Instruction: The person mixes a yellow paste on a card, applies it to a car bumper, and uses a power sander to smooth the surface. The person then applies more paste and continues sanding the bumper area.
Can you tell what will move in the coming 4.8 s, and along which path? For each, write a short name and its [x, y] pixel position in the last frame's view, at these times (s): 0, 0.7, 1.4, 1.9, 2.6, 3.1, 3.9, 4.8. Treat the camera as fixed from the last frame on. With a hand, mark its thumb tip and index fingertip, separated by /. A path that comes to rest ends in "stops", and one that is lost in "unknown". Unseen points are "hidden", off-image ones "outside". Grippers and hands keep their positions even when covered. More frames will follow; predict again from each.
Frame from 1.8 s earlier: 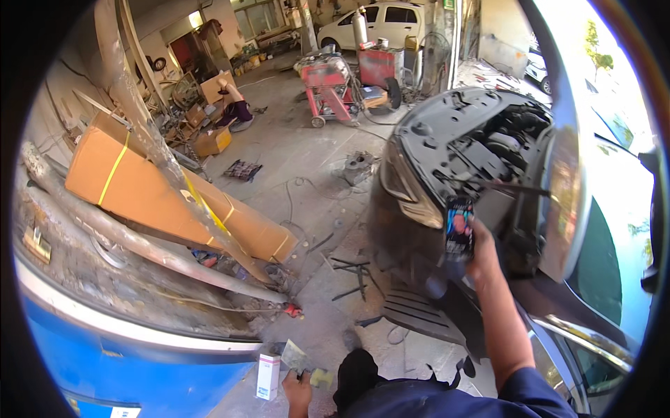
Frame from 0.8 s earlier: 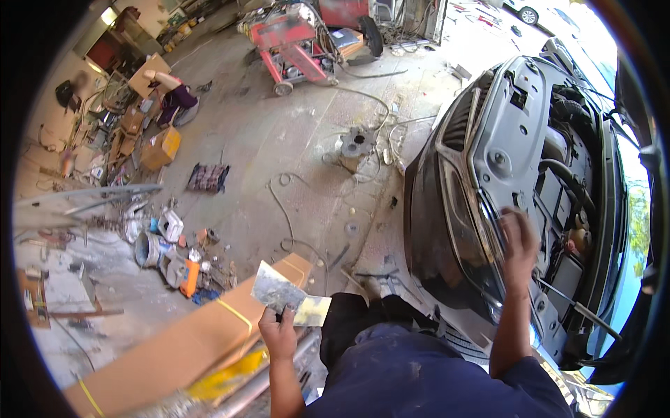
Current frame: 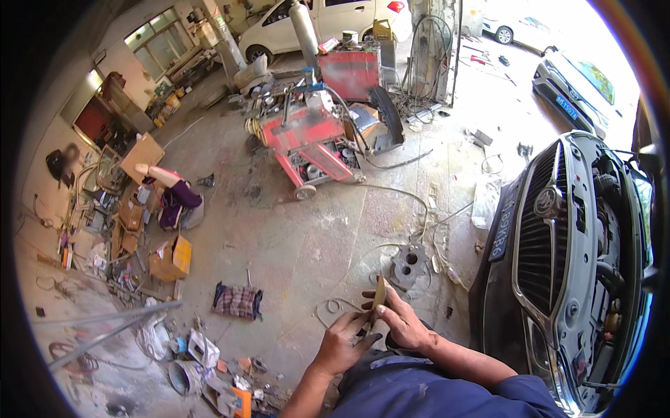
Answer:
metal putty spreader card: [373, 317] [334, 137] [374, 73] [415, 58] [442, 47] [443, 41] [437, 46] [397, 35]
yellow-stained putty spreader card: [380, 296] [355, 144] [387, 80] [430, 63] [451, 52] [452, 44] [442, 44] [416, 49]
left hand: [374, 334]/[371, 315] [327, 136]/[333, 140] [379, 70]/[383, 78] [422, 55]/[422, 66] [450, 46]/[449, 53] [448, 40]/[447, 45] [427, 41]/[430, 45] [391, 32]/[393, 37]
right hand: [379, 307]/[374, 283] [355, 141]/[353, 142] [383, 80]/[383, 79] [427, 62]/[425, 64] [450, 51]/[449, 52] [450, 43]/[448, 45] [443, 41]/[440, 45] [416, 49]/[416, 50]

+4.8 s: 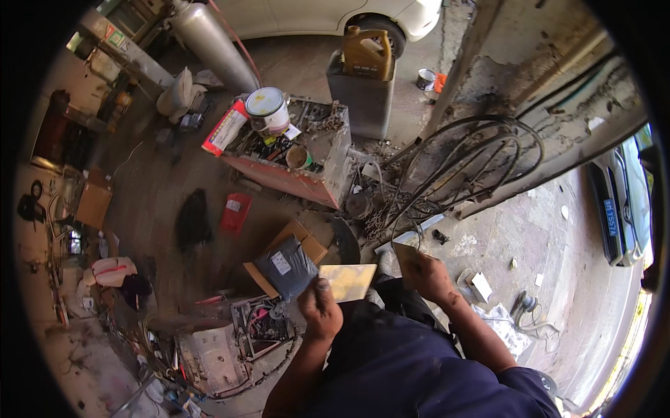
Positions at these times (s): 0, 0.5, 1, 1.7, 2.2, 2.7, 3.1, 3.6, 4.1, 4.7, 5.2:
metal putty spreader card: [347, 282] [285, 276] [276, 261] [226, 144] [265, 85] [266, 90] [237, 90] [242, 146] [247, 111] [259, 105] [260, 106]
yellow-stained putty spreader card: [409, 261] [418, 240] [438, 245] [364, 178] [298, 124] [292, 123] [301, 115] [270, 106] hidden hidden [290, 117]
round white can lid: [265, 102] [265, 102] [265, 102] [265, 102] [270, 104] [271, 105] [244, 88] [251, 152] [242, 139] stops
left hand: [323, 282]/[331, 282] [270, 280]/[269, 274] [261, 258]/[261, 256] [215, 149]/[217, 142] [270, 123]/[265, 87] [271, 118]/[266, 99] [241, 97]/[241, 88] [248, 168]/[243, 156] [271, 134]/[249, 113] [276, 123]/[260, 103] [277, 123]/[262, 107]
right hand: [408, 268]/[409, 260] [419, 238]/[424, 238] [438, 241]/[442, 242] [361, 176]/[365, 170] [298, 118]/[302, 120] [291, 119]/[297, 120] [300, 117]/[309, 109] [274, 103]/[272, 104] [277, 124]/[279, 128] [287, 123]/[290, 125] [289, 113]/[294, 112]

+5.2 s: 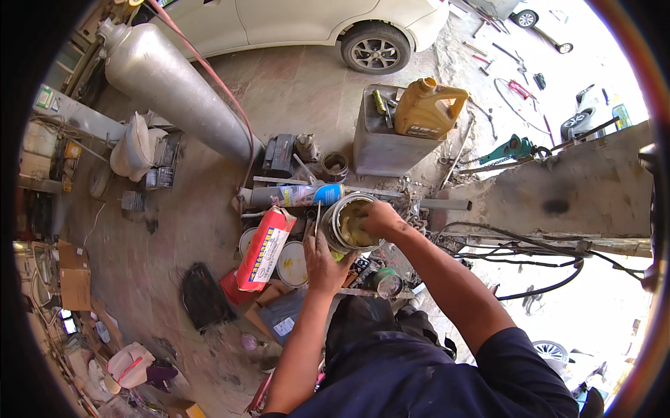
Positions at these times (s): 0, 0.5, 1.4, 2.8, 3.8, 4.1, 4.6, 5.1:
metal putty spreader card: [317, 222] [308, 234] [452, 268] [536, 307] [488, 394] outside outside outside
yellow-stained putty spreader card: [359, 227] [379, 219] [405, 267] [526, 319] [496, 377] [471, 411] outside outside
left hand: [357, 251]/[321, 224] [302, 254]/[296, 240] [399, 272]/[405, 240] [525, 325]/[528, 300] [500, 374]/[505, 367] [475, 412]/[477, 405] outside outside
right hand: [360, 225]/[358, 214] [384, 220]/[381, 207] [465, 291]/[467, 285] [530, 318]/[544, 305] [478, 400]/[492, 395] outside outside outside

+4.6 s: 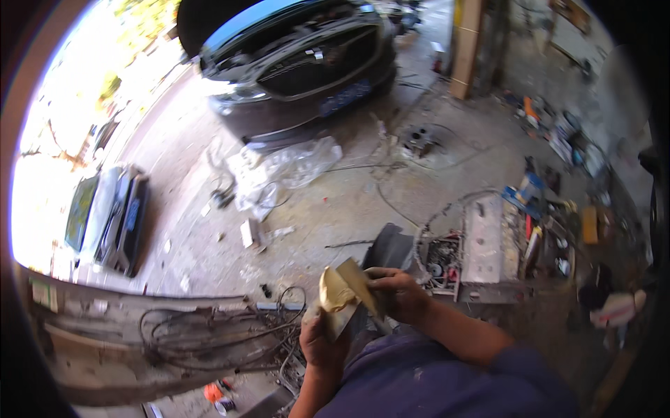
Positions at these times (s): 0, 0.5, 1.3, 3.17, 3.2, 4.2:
metal putty spreader card: [358, 285] [402, 270] [370, 238] [316, 264] [317, 264] [337, 266]
yellow-stained putty spreader card: [336, 303] [366, 290] [373, 268] [324, 290] [324, 291] [340, 291]
hardener tube with yellow nozzle: hidden [537, 244] [534, 237] [345, 321] [345, 321] [358, 312]
left hand: [310, 316]/[323, 294] [348, 292]/[365, 282] [353, 271]/[370, 263] [314, 298]/[325, 287] [315, 298]/[325, 287] [333, 305]/[340, 295]
right hand: [368, 286]/[355, 278] [415, 280]/[410, 271] [524, 248]/[532, 245] [359, 296]/[357, 306] [359, 297]/[357, 306] [374, 273]/[370, 291]

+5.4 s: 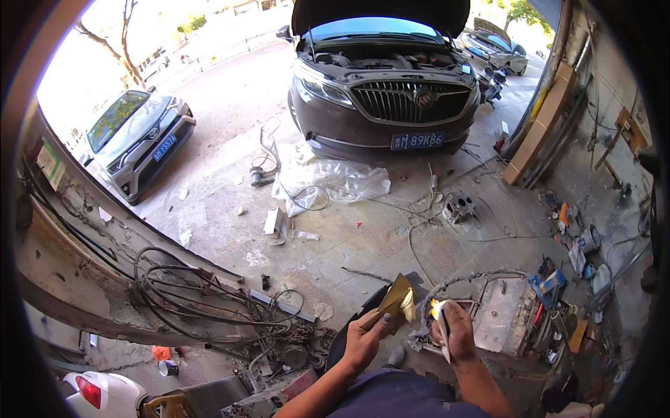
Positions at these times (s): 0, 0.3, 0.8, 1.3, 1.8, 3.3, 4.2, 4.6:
metal putty spreader card: [401, 286] [380, 282] [387, 279] [394, 283] [400, 284] stops
yellow-stained putty spreader card: [396, 309] [380, 306] [385, 304] [390, 308] [396, 309] stops
hardener tube with yellow nozzle: [442, 326] [435, 318] [433, 312] [431, 317] [437, 321] [434, 314] stops
left hand: [387, 316]/[393, 313] [370, 313]/[378, 309] [375, 309]/[382, 307] [379, 314]/[386, 314] [384, 315]/[391, 312] [394, 316]/[401, 310] stops
right hand: [446, 305]/[437, 316] [423, 329]/[433, 310] [430, 316]/[432, 319] [429, 320]/[427, 319] [436, 319]/[429, 325] [433, 303]/[425, 318] [416, 319]/[428, 311] [424, 318]/[430, 309]

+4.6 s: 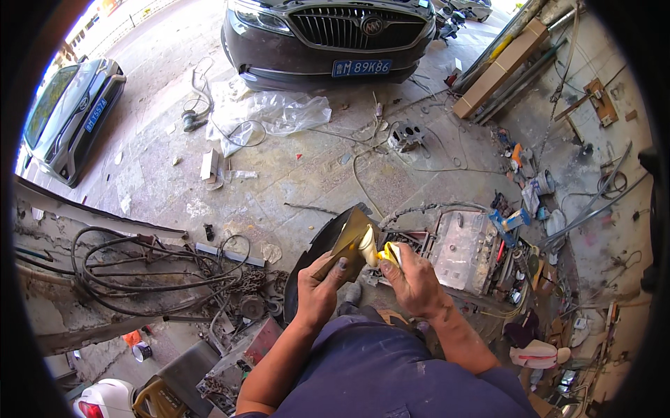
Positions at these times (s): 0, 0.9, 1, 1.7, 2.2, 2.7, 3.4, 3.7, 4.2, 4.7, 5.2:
metal putty spreader card: [356, 223] [355, 224] [353, 223] [313, 216] [332, 191] [264, 171] [136, 109] [127, 105] [144, 103] [177, 124] [177, 125]
yellow-stained putty spreader card: [352, 252] [351, 253] [350, 255] [312, 245] [334, 224] [272, 197] [141, 120] [131, 113] [146, 106] [175, 127] [174, 127]
hardener tube with yellow nozzle: [390, 255] [387, 255] [385, 257] [494, 267] hidden hidden hidden hidden hidden hidden hidden
clear plastic sheet: [265, 116] [265, 116] [265, 116] [265, 116] [265, 116] [265, 116] [265, 116] [265, 116] [265, 116] [265, 116] [248, 118]
left hand: [345, 260]/[352, 250] [342, 262]/[351, 253] [339, 261]/[349, 253] [296, 245]/[303, 237] [317, 228]/[325, 220] [254, 204]/[262, 192] [127, 125]/[136, 119] [119, 115]/[126, 112] [137, 106]/[143, 106] [167, 124]/[174, 128] [167, 127]/[174, 130]
right hand: [385, 263]/[390, 251] [380, 266]/[390, 244] [378, 267]/[390, 243] [487, 269]/[500, 266] [504, 246]/[515, 243] [401, 212]/[402, 209] [308, 136]/[314, 139] [269, 119]/[276, 121] [236, 114]/[240, 116] [236, 135]/[237, 136] [221, 127]/[225, 127]

